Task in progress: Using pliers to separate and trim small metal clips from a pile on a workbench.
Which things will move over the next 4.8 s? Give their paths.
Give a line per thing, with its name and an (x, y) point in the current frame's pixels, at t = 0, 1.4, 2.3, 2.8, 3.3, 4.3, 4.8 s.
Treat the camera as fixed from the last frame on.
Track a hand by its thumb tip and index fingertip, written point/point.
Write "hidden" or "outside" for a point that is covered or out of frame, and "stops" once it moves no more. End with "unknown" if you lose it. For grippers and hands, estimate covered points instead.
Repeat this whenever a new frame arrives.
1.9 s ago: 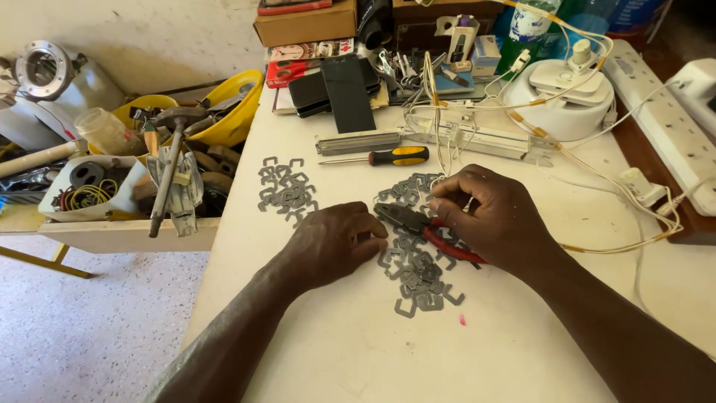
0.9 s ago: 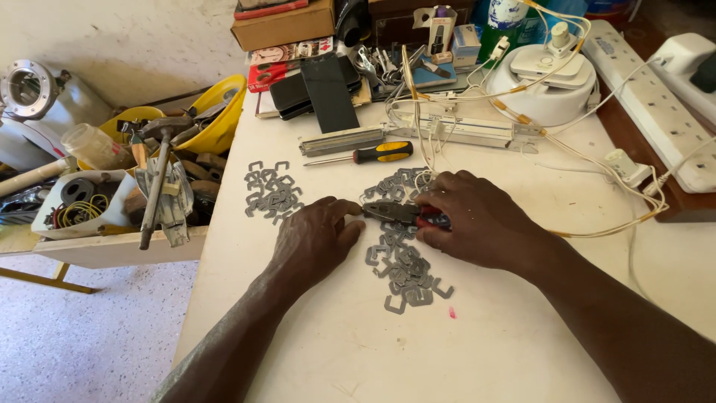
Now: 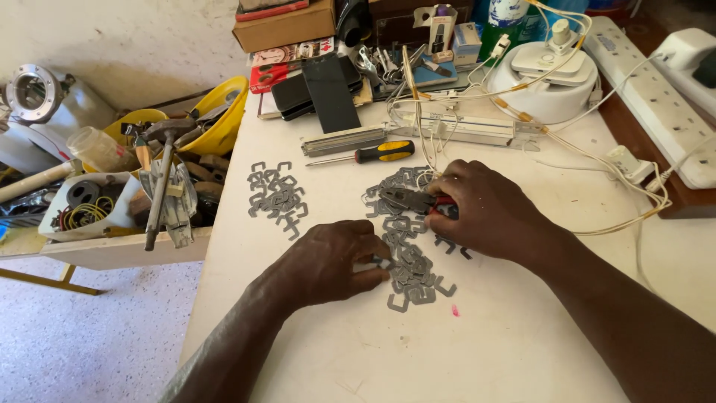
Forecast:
red-handled pliers: (432, 203) (470, 204) (430, 207) (409, 203) (395, 212) stops
small grey C-shaped metal clip: (379, 262) (387, 218) (352, 184) (334, 170) (338, 171) stops
left hand: (387, 274)/(383, 262) (385, 223)/(378, 224) (349, 196)/(348, 198) (330, 184)/(329, 186) (332, 184)/(334, 177) (336, 187)/(337, 187) (340, 186)/(340, 191)
right hand: (427, 216)/(434, 199) (397, 212)/(395, 218) (433, 226)/(449, 196) (426, 229)/(429, 220) (420, 238)/(399, 234) (390, 232)/(404, 249) (393, 226)/(413, 244)

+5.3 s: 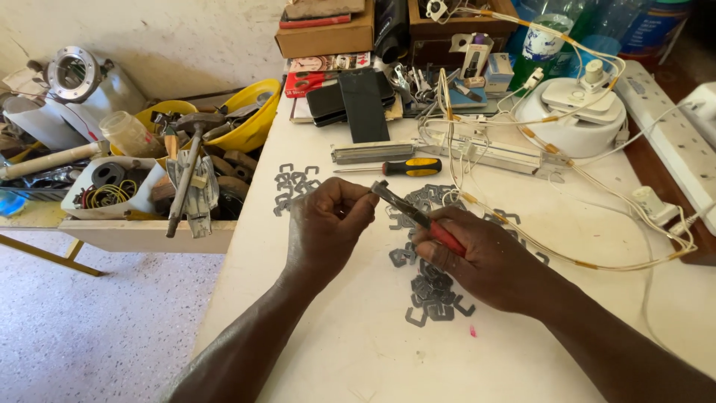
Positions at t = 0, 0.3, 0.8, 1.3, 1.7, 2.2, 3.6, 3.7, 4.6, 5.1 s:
red-handled pliers: (428, 225) (435, 222) (434, 223) (433, 226) (426, 236) (424, 238) (467, 185) (468, 183) (463, 191) (463, 192)
small grey C-shaped metal clip: (379, 186) (382, 190) (379, 182) (367, 180) (349, 171) (354, 178) hidden hidden hidden hidden
small grey C-shaped metal clip: (416, 317) (416, 317) (416, 317) (416, 317) (416, 317) (416, 317) (416, 317) (416, 317) (411, 312) (403, 302)
left hand: (375, 197)/(366, 201) (378, 204)/(371, 205) (378, 197)/(373, 202) (366, 191)/(359, 196) (352, 186)/(341, 164) (357, 186)/(344, 181) (338, 211)/(341, 205) (353, 224)/(358, 219) (409, 312)/(408, 309) (400, 303)/(397, 295)
right hand: (424, 242)/(429, 260) (433, 244)/(441, 252) (423, 250)/(420, 250) (425, 245)/(432, 239) (421, 256)/(430, 242) (419, 256)/(430, 246) (462, 207)/(470, 203) (462, 205)/(472, 202) (459, 207)/(467, 207) (457, 206)/(463, 205)

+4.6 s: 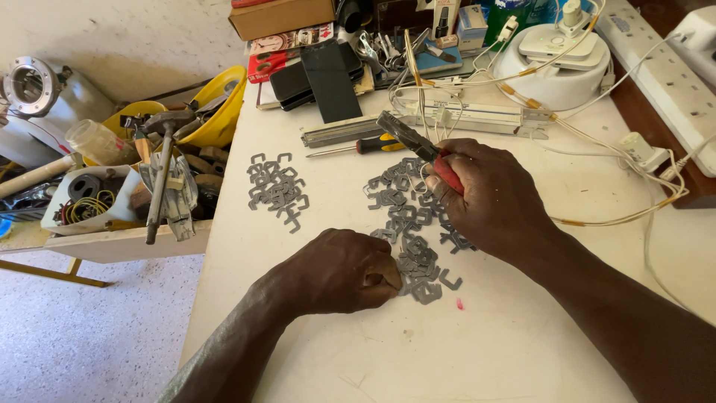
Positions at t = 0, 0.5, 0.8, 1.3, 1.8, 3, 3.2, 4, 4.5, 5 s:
red-handled pliers: (435, 159) (434, 161) (432, 162) (427, 165) (422, 170) (419, 177) stops
small grey C-shaped metal clip: (395, 290) (386, 281) (383, 241) (370, 215) (369, 205) (340, 178) (339, 178) hidden hidden hidden
left hand: (392, 290)/(393, 287) (383, 282)/(381, 275) (374, 250)/(367, 248) (369, 229)/(357, 230) (363, 210)/(365, 204) (334, 182)/(325, 155) (331, 182)/(322, 155) (287, 160)/(282, 161) (287, 178)/(292, 169) (268, 178)/(281, 158)
right hand: (435, 177)/(444, 175) (431, 176)/(441, 175) (430, 178)/(440, 179) (424, 182)/(437, 186) (420, 188)/(430, 189) (415, 194)/(430, 194) (417, 194)/(430, 193) (415, 197)/(428, 193) (416, 201)/(425, 197) (416, 198)/(425, 198)

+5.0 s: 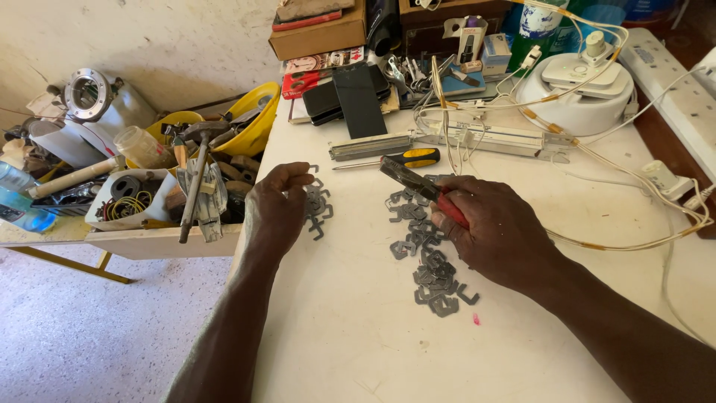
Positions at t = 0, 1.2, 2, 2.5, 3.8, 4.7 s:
red-handled pliers: (436, 195) (418, 208) (416, 209) (416, 212) (438, 201) (447, 187)
black smartphone: (359, 101) (359, 101) (372, 98) (379, 97) (362, 109) (362, 109)
left hand: (296, 187)/(309, 169) (316, 121)/(331, 90) (384, 94)/(363, 64) (388, 96)/(366, 72) (394, 238)/(391, 234) (395, 252)/(399, 238)
right hand: (435, 213)/(444, 214) (423, 227)/(425, 221) (422, 225)/(425, 219) (420, 230)/(423, 218) (440, 216)/(449, 213) (445, 203)/(459, 204)

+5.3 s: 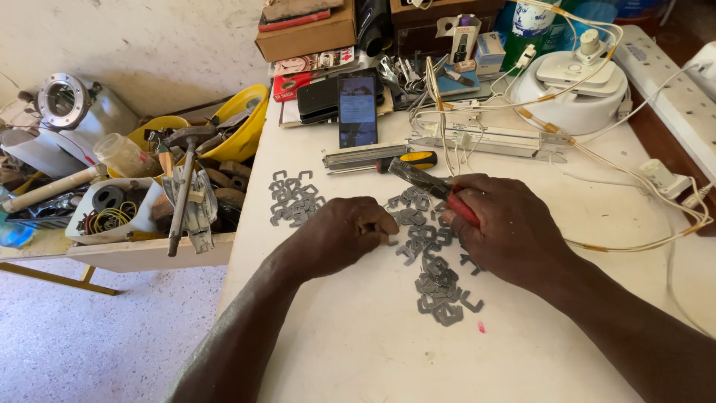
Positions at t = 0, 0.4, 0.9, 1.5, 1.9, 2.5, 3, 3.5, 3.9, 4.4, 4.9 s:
red-handled pliers: (447, 195) (453, 188) (450, 187) (439, 211) (440, 220) hidden hidden hidden (434, 219) stops
small grey C-shaped metal clip: hidden hidden hidden (422, 276) (422, 254) (425, 223) (425, 224) (420, 219) (428, 213) stops
left hand: (386, 237)/(393, 232) (385, 258)/(395, 256) (432, 305)/(448, 282) (427, 281)/(415, 275) (418, 252)/(420, 256) (415, 225)/(419, 217) (423, 226)/(425, 231) (405, 216)/(416, 210) (412, 225)/(419, 213) (417, 231)/(423, 219) (423, 237)/(424, 227)
right hand: (446, 211)/(458, 207) (452, 203)/(463, 200) (453, 201)/(460, 199) (444, 230)/(459, 229) (447, 238)/(451, 230) (444, 222)/(427, 215) (435, 223)/(427, 219) (435, 221)/(427, 212) (438, 219)/(435, 198) (435, 219)/(436, 218) (435, 217)/(438, 221)

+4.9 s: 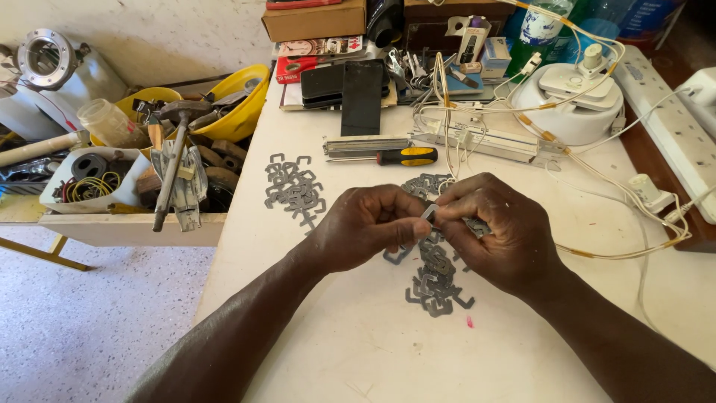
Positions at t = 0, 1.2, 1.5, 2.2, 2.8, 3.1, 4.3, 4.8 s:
red-handled pliers: (437, 214) (437, 214) (437, 214) (439, 213) (481, 194) (495, 186) (525, 188) (529, 187)
small grey C-shaped metal clip: (428, 213) (366, 209) (366, 210) hidden hidden hidden hidden hidden
left hand: (425, 231)/(425, 221) (357, 197)/(361, 197) (353, 213)/(352, 213) (348, 208)/(344, 208) (345, 209)/(342, 205) (353, 208)/(345, 204) (430, 259)/(424, 258) (407, 226)/(404, 220)
right hand: (439, 212)/(443, 216) (451, 205)/(444, 200) (446, 211)/(439, 205) (436, 233)/(438, 194) (484, 206)/(476, 182) (495, 198)/(488, 177) (534, 192)/(528, 190) (551, 264)/(564, 268)

